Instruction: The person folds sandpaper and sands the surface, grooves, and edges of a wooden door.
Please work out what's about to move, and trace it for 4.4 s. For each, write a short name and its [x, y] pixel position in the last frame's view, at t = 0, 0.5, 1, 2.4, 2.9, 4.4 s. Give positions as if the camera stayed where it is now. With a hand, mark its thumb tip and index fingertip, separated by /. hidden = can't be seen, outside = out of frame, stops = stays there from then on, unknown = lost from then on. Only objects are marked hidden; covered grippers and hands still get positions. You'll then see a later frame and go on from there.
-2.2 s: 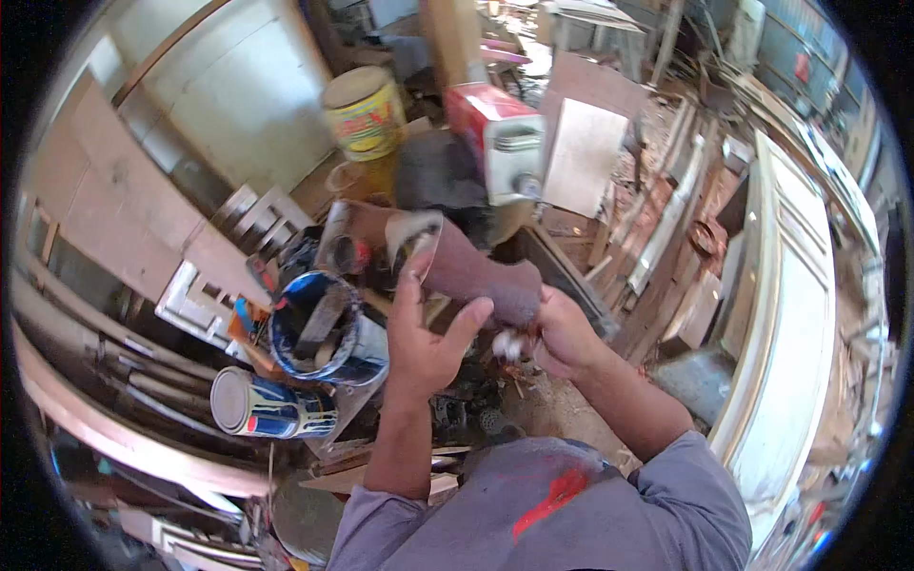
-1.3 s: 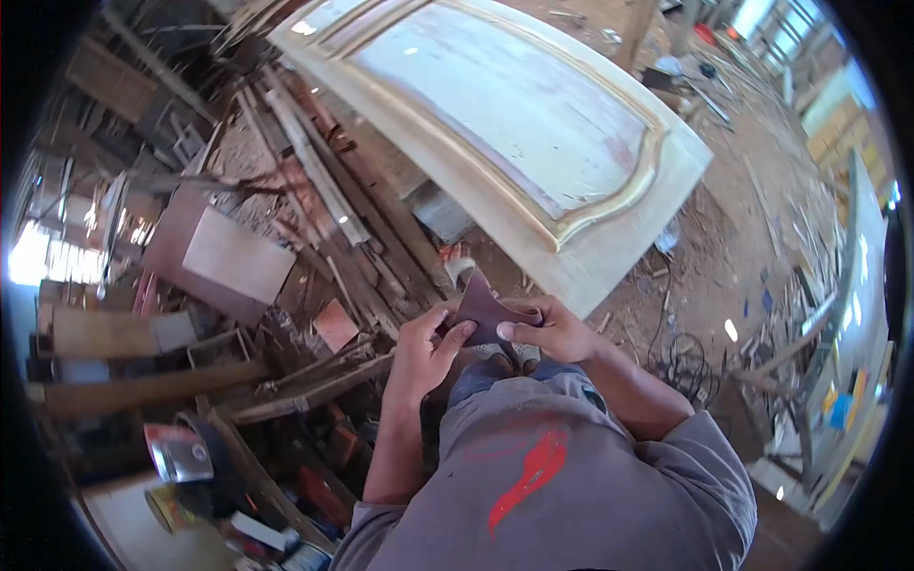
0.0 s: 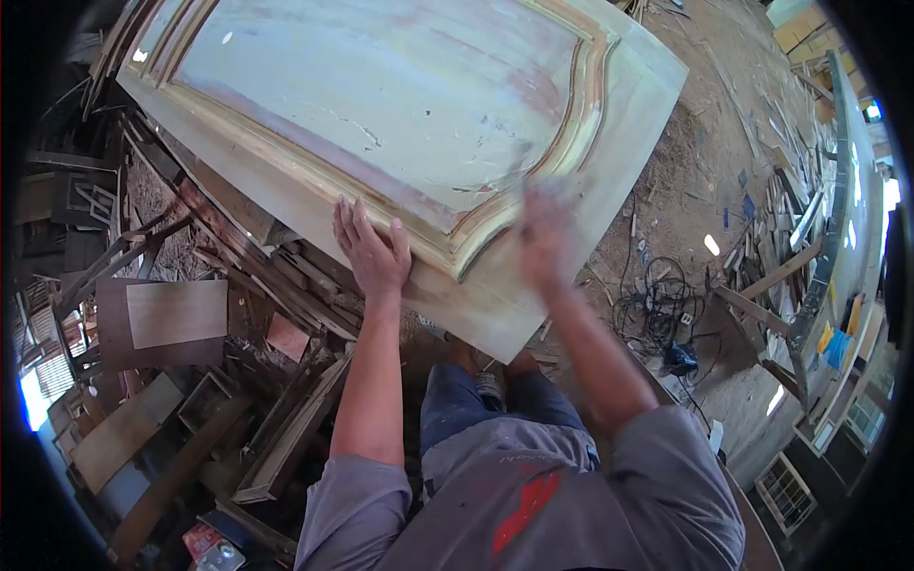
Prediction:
maroon sandpaper sheet: [547, 196] [464, 260] [543, 195] [608, 49] [596, 93] [591, 112]
left hand: [395, 218]/[358, 194] [394, 219]/[357, 194] [393, 221]/[359, 196] [394, 214]/[354, 195] [588, 141]/[553, 103] [578, 125]/[532, 92]
right hand: [520, 229]/[523, 192] [471, 289]/[460, 254] [533, 225]/[538, 188] [591, 73]/[592, 48] [591, 113]/[585, 85] [600, 145]/[581, 112]

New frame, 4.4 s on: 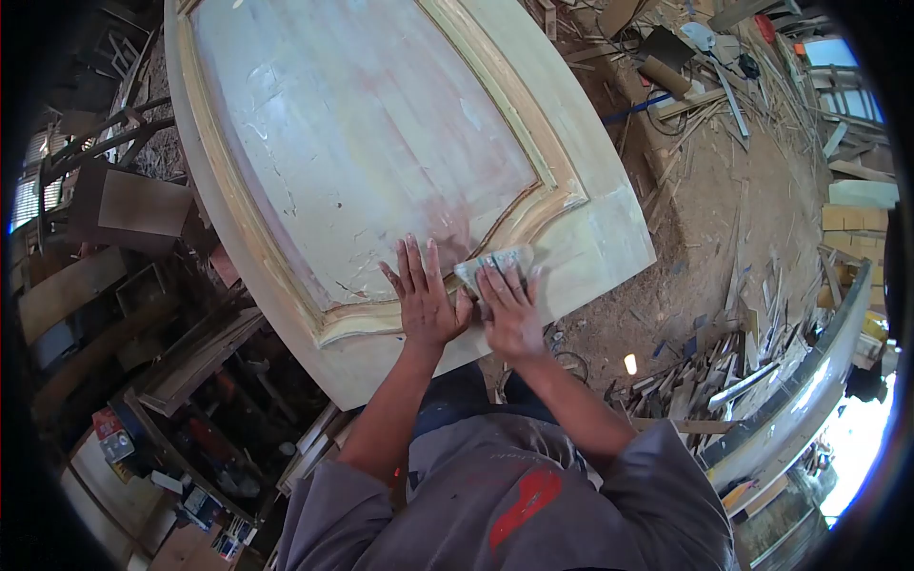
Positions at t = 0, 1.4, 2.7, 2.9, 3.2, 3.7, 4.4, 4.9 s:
maroon sandpaper sheet: [496, 270] [563, 210] [601, 185] [549, 229] [572, 208] [566, 211] [568, 195] [549, 135]
left hand: [461, 287]/[428, 241] [463, 285]/[433, 239] [499, 298]/[484, 244] [515, 291]/[498, 235] [519, 288]/[501, 231] [519, 291]/[498, 232] [514, 283]/[493, 227] [507, 282]/[482, 227]
right hand: [483, 304]/[482, 268] [522, 242]/[536, 207] [558, 204]/[592, 179] [523, 252]/[552, 218] [540, 230]/[571, 204] [535, 235]/[566, 204] [551, 227]/[562, 190] [546, 171]/[542, 130]

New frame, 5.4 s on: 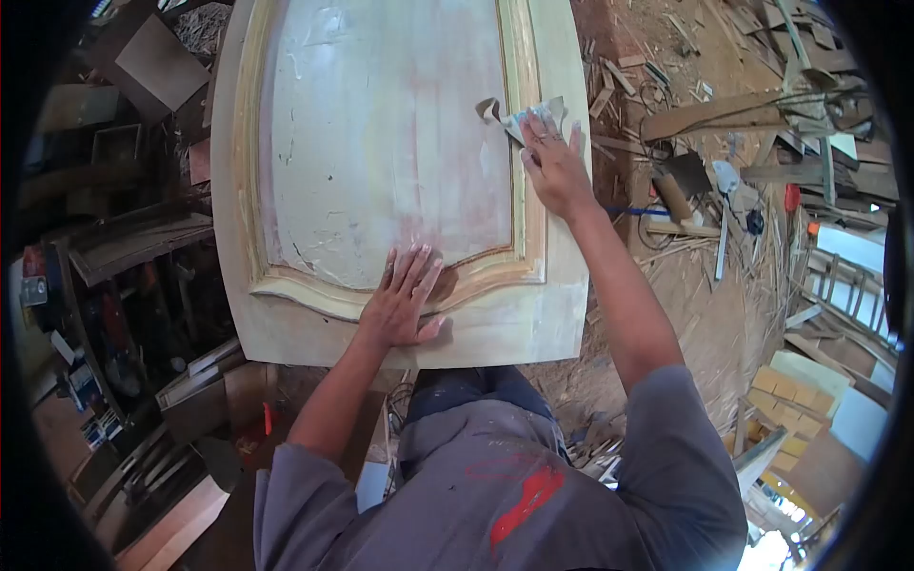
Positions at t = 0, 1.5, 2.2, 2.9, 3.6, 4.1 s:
maroon sandpaper sheet: [534, 121] [537, 175] [542, 140] [537, 253] [538, 110] [554, 136]
left hand: [442, 317]/[436, 259] [481, 285]/[432, 283] [477, 286]/[426, 289] stops
right hand: [526, 165]/[522, 129] [560, 212]/[525, 195] [537, 163]/[526, 155] [550, 263]/[530, 265] [543, 145]/[517, 119] [583, 158]/[547, 147]

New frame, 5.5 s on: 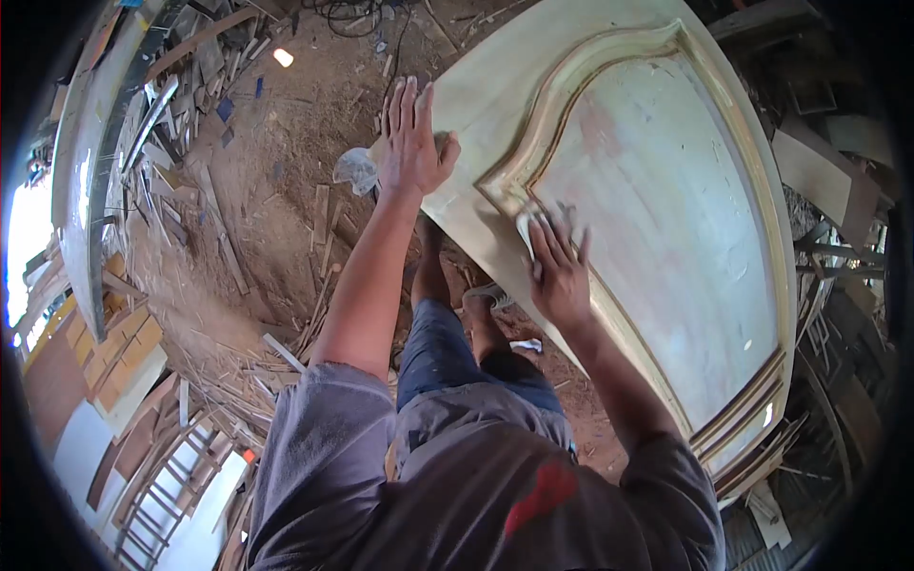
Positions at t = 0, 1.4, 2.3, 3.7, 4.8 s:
maroon sandpaper sheet: [544, 228] [508, 207] [489, 184] [517, 230] [508, 205]
right hand: [532, 259]/[533, 220] [510, 238]/[499, 198] [492, 228]/[478, 181] [500, 274]/[512, 223] [480, 251]/[506, 199]

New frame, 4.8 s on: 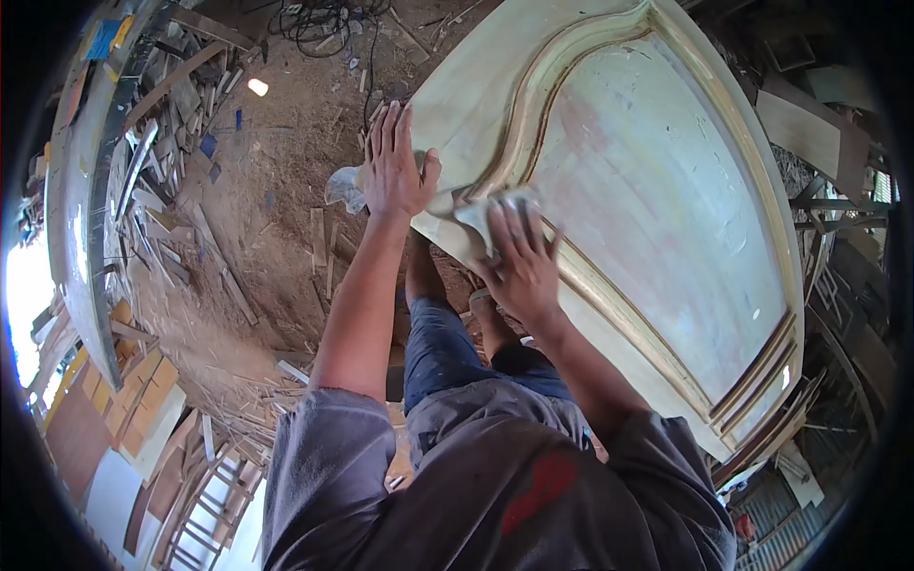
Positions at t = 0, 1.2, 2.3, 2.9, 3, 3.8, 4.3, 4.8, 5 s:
maroon sandpaper sheet: [498, 214] [489, 200] [498, 153] [484, 186] [488, 171] [501, 122] [529, 45] [581, 2] [543, 48]
right hand: [477, 263]/[496, 209] [456, 257]/[487, 198] [458, 200]/[488, 142] [445, 227]/[482, 166] [449, 228]/[486, 164] [454, 176]/[503, 111] [486, 76]/[529, 30] [529, 9]/outside [490, 61]/[540, 27]

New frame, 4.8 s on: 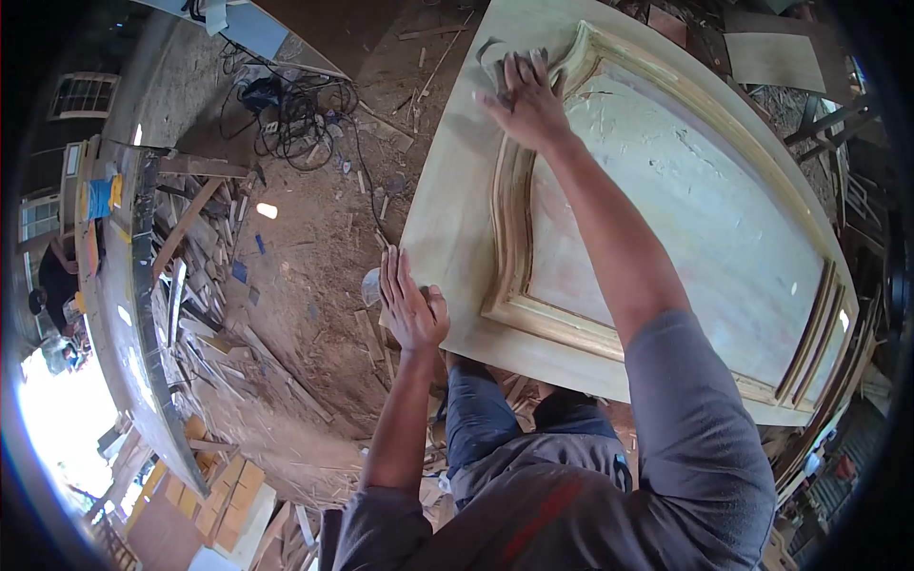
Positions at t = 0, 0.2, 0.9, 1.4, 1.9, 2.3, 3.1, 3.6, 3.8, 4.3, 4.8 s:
maroon sandpaper sheet: [517, 74] [499, 146] [536, 53] [547, 62] [512, 99] [517, 97] [508, 125] [691, 161] [680, 216] [540, 271] [628, 383]
left hand: [430, 282]/[401, 250] [432, 280]/[403, 248] [504, 181]/[468, 133] [489, 175]/[470, 136] [485, 173]/[475, 134] [485, 176]/[473, 137] [473, 167]/[448, 135] [472, 179]/[462, 148] [614, 206]/[614, 181] [512, 266]/[512, 247] [602, 392]/[610, 370]
right hand: [470, 109]/[506, 58] [454, 183]/[488, 122] [495, 70]/[538, 42] [500, 74]/[542, 47] [474, 121]/[515, 82] [482, 111]/[522, 78] [475, 144]/[485, 119] [750, 192]/[717, 135] [729, 232]/[712, 190] [578, 377]/[612, 313] [669, 376]/[635, 368]

